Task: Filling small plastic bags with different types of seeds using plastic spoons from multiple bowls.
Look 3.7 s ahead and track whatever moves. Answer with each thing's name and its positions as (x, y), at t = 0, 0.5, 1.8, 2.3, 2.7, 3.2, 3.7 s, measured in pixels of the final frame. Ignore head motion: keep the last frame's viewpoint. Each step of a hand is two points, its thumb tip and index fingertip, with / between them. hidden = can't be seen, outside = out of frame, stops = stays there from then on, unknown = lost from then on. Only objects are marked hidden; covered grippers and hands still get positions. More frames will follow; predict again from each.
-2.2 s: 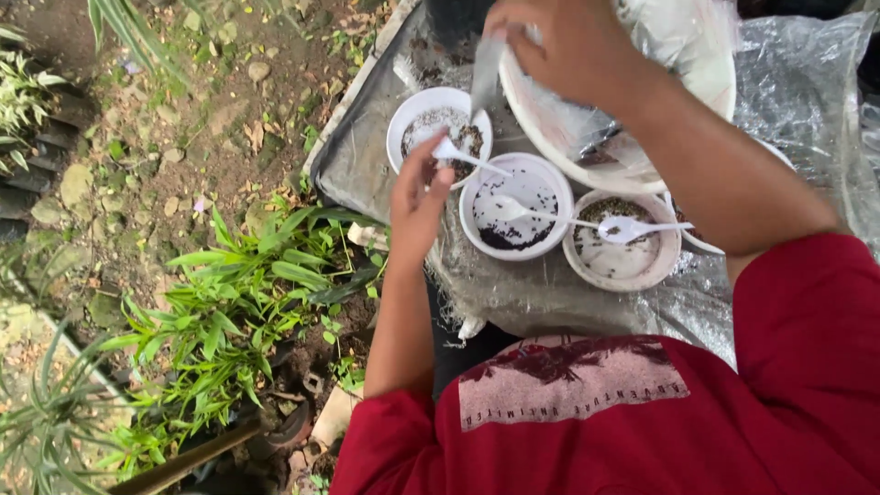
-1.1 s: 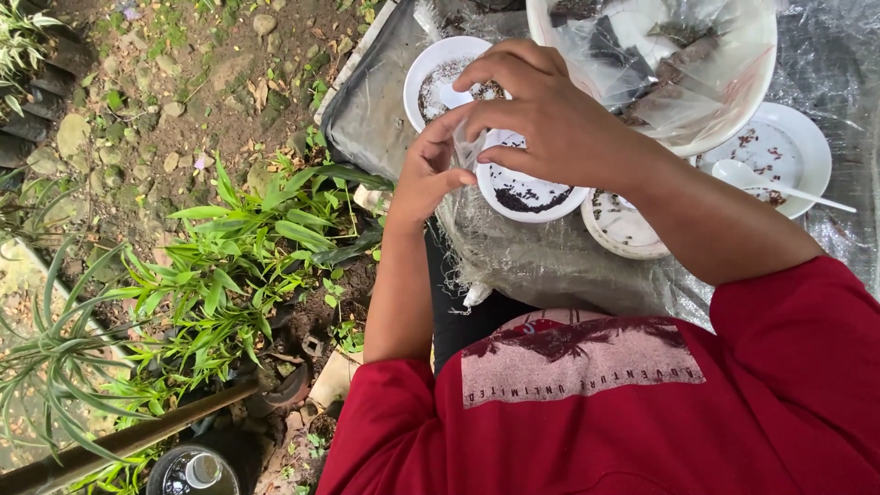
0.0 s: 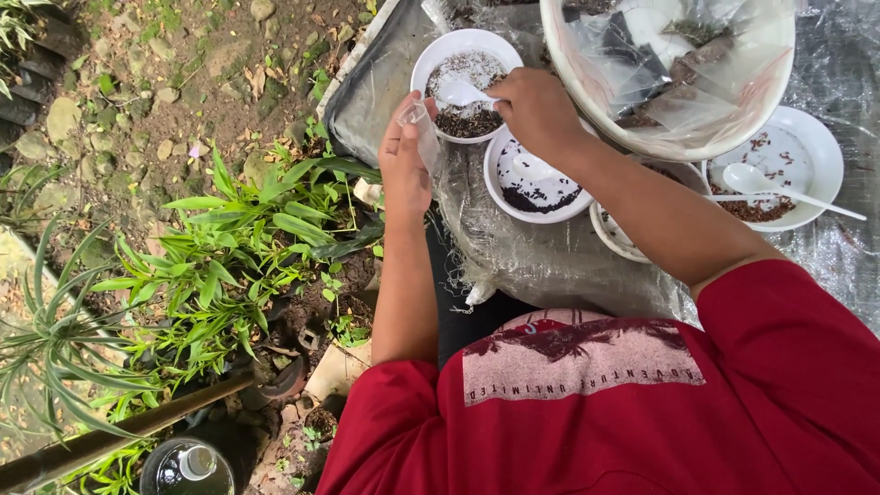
small clear plastic bag: (422, 132) (428, 139) (455, 93) (445, 114) (484, 126) (581, 8) hidden
white plastic spoon: (472, 94) (470, 120) (491, 59) (487, 105) (487, 103) stops
left hand: (411, 126)/(417, 96) (417, 131)/(422, 98) (495, 90)/(431, 52) (412, 91)/(453, 61) (447, 95)/(515, 93) (487, 136)/(493, 115) (487, 142)/(496, 122)
right hand: (497, 103)/(485, 95) (489, 121)/(483, 117) (522, 64)/(512, 52) (499, 105)/(502, 118) (484, 132)/(481, 88) outside outside

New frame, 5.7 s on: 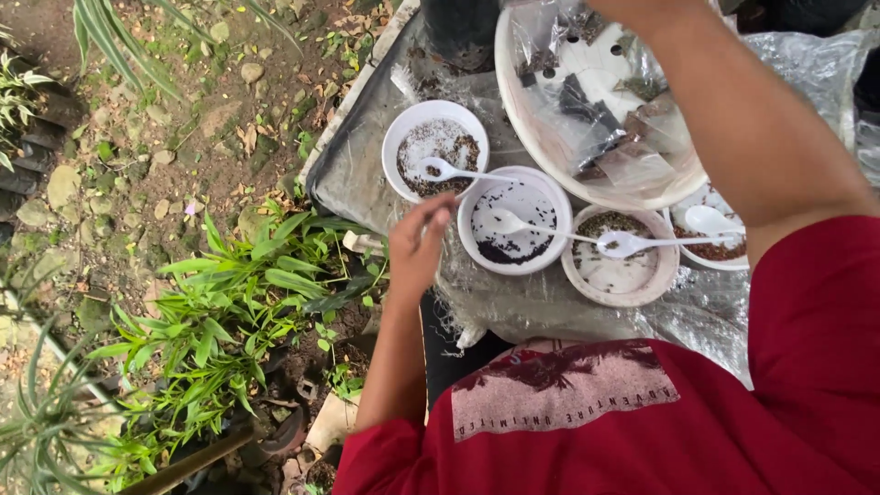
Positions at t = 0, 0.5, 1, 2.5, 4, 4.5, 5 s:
small clear plastic bag: hidden (457, 205) (454, 225) (463, 227) (398, 210) (395, 200) (418, 176)
white plastic spoon: (459, 173) (459, 173) (459, 173) (459, 173) (463, 156) (451, 179) (462, 146)
left hand: (446, 210)/(453, 194) (411, 209)/(479, 150) (427, 228)/(470, 187) (454, 238)/(477, 184) (387, 216)/(400, 177) (401, 206)/(388, 174) (445, 184)/(400, 158)

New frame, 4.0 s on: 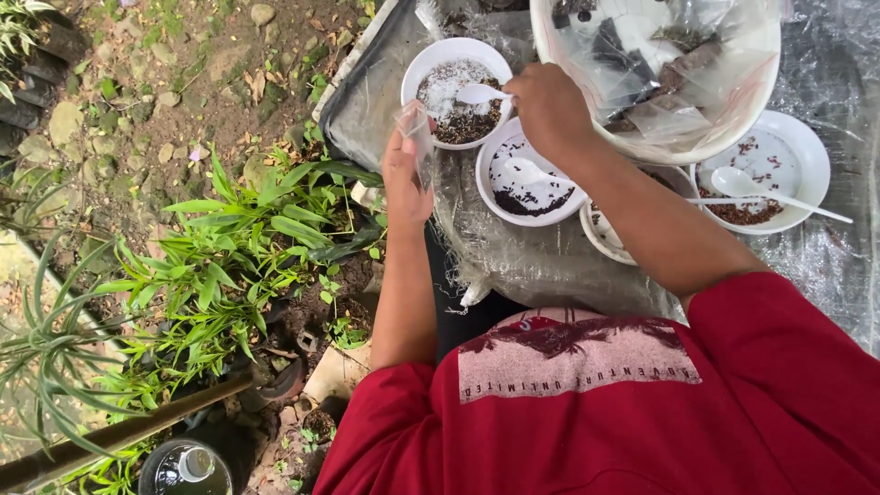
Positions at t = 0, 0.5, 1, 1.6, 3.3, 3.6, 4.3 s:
small clear plastic bag: (418, 140) (414, 132) (442, 104) (427, 101) hidden hidden hidden
white plastic spoon: (487, 94) (473, 116) (490, 76) (485, 73) (495, 110) stops
left hand: (407, 143)/(421, 107) (420, 137)/(409, 106) (469, 115)/(424, 83) (446, 107)/(407, 82) (538, 144)/(547, 123) (573, 148)/(582, 128) (606, 120)/(597, 77)
right hand: (516, 100)/(503, 97) (499, 114)/(489, 117) (525, 81)/(510, 74) (527, 85)/(511, 71) unknown

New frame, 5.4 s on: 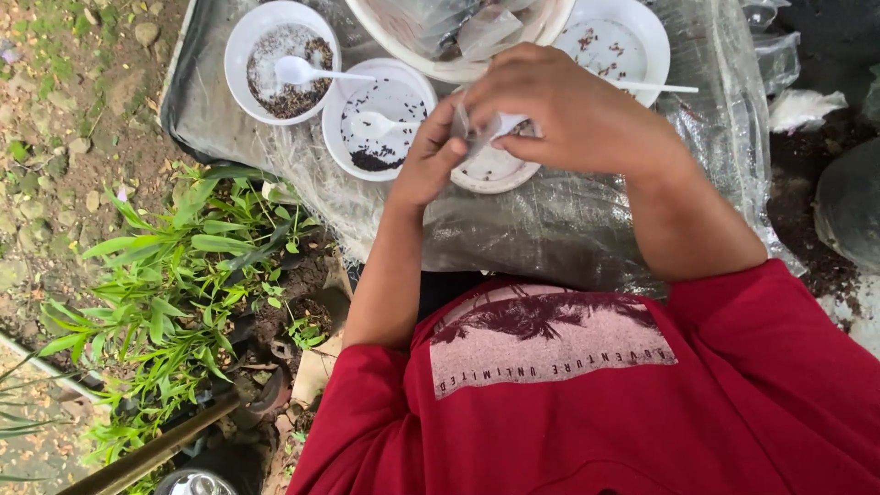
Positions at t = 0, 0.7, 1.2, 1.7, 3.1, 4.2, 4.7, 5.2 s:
small clear plastic bag: (477, 129) (417, 145) (425, 147) (433, 151) (439, 146) (531, 40) hidden hidden
white plastic spoon: hidden (503, 121) (487, 116) (511, 103) (502, 109) (505, 123) stops
left hand: (458, 142)/(480, 97) (385, 154)/(439, 108) (396, 162)/(446, 113) (411, 165)/(448, 112) (402, 125)/(463, 117) (488, 114)/(474, 78) (485, 129)/(481, 102) (481, 129)/(483, 111)
right hand: (491, 143)/(477, 129) (523, 119)/(512, 115) (521, 109)/(530, 132) (534, 98)/(518, 93) (523, 107)/(514, 103) outside unknown

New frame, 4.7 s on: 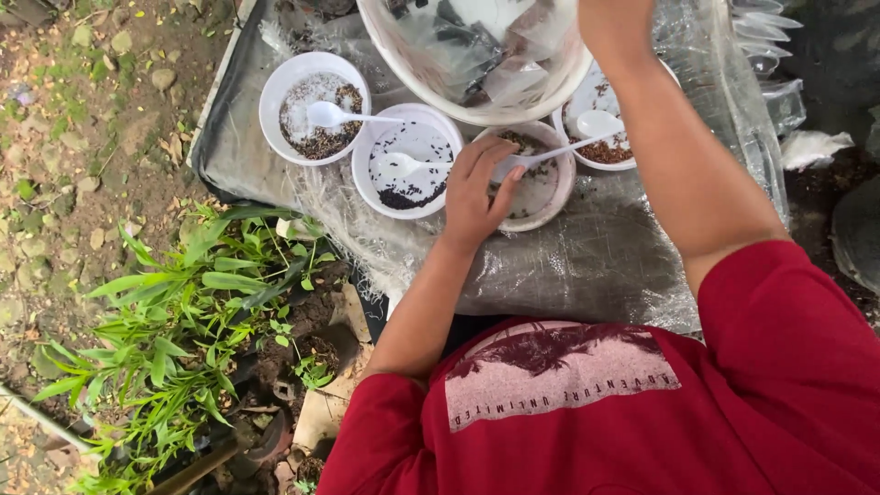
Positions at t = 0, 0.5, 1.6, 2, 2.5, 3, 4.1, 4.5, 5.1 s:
small clear plastic bag: hidden (541, 31) (586, 73) (612, 97) (590, 116) (576, 125) (569, 134) stops
left hand: (520, 168)/(517, 143) (517, 168)/(517, 151) (521, 171)/(518, 155) (578, 177)/(550, 110) (615, 149)/(570, 74) (604, 149)/(556, 85) (597, 143)/(556, 90) (599, 144)/(550, 93) (607, 148)/(553, 98)

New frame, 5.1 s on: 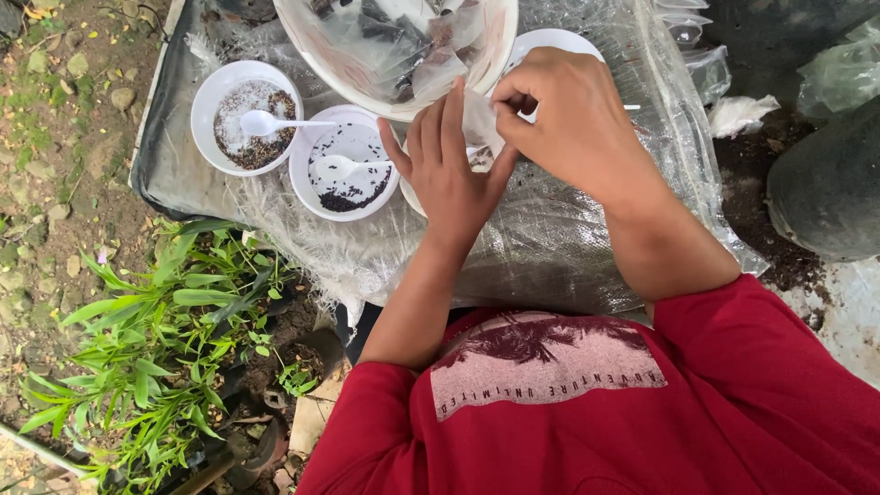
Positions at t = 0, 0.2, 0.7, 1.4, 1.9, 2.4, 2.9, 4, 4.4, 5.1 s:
small clear plastic bag: (478, 125) (477, 125) (484, 119) (476, 124) (480, 126) (458, 120) (464, 119) (488, 121) (484, 124) (480, 135)
white plastic spoon: (631, 107) (631, 107) (631, 107) (631, 107) (631, 107) (555, 103) (583, 115) (554, 64) (528, 74) (529, 99)
left hand: (520, 133)/(459, 88) (517, 133)/(456, 87) (525, 142)/(456, 88) (515, 140)/(455, 101) (511, 138)/(465, 102) (481, 129)/(444, 97) (486, 131)/(447, 97) (513, 135)/(476, 99) (513, 134)/(470, 99) (441, 111)/(488, 96)
right hand: (506, 110)/(502, 117) (504, 108)/(501, 116) (489, 104)/(499, 111) (493, 96)/(503, 108) (514, 93)/(487, 97) (580, 103)/(569, 96) (618, 98)/(589, 109) (588, 58)/(579, 58) (552, 70)/(548, 66) (484, 135)/(473, 80)

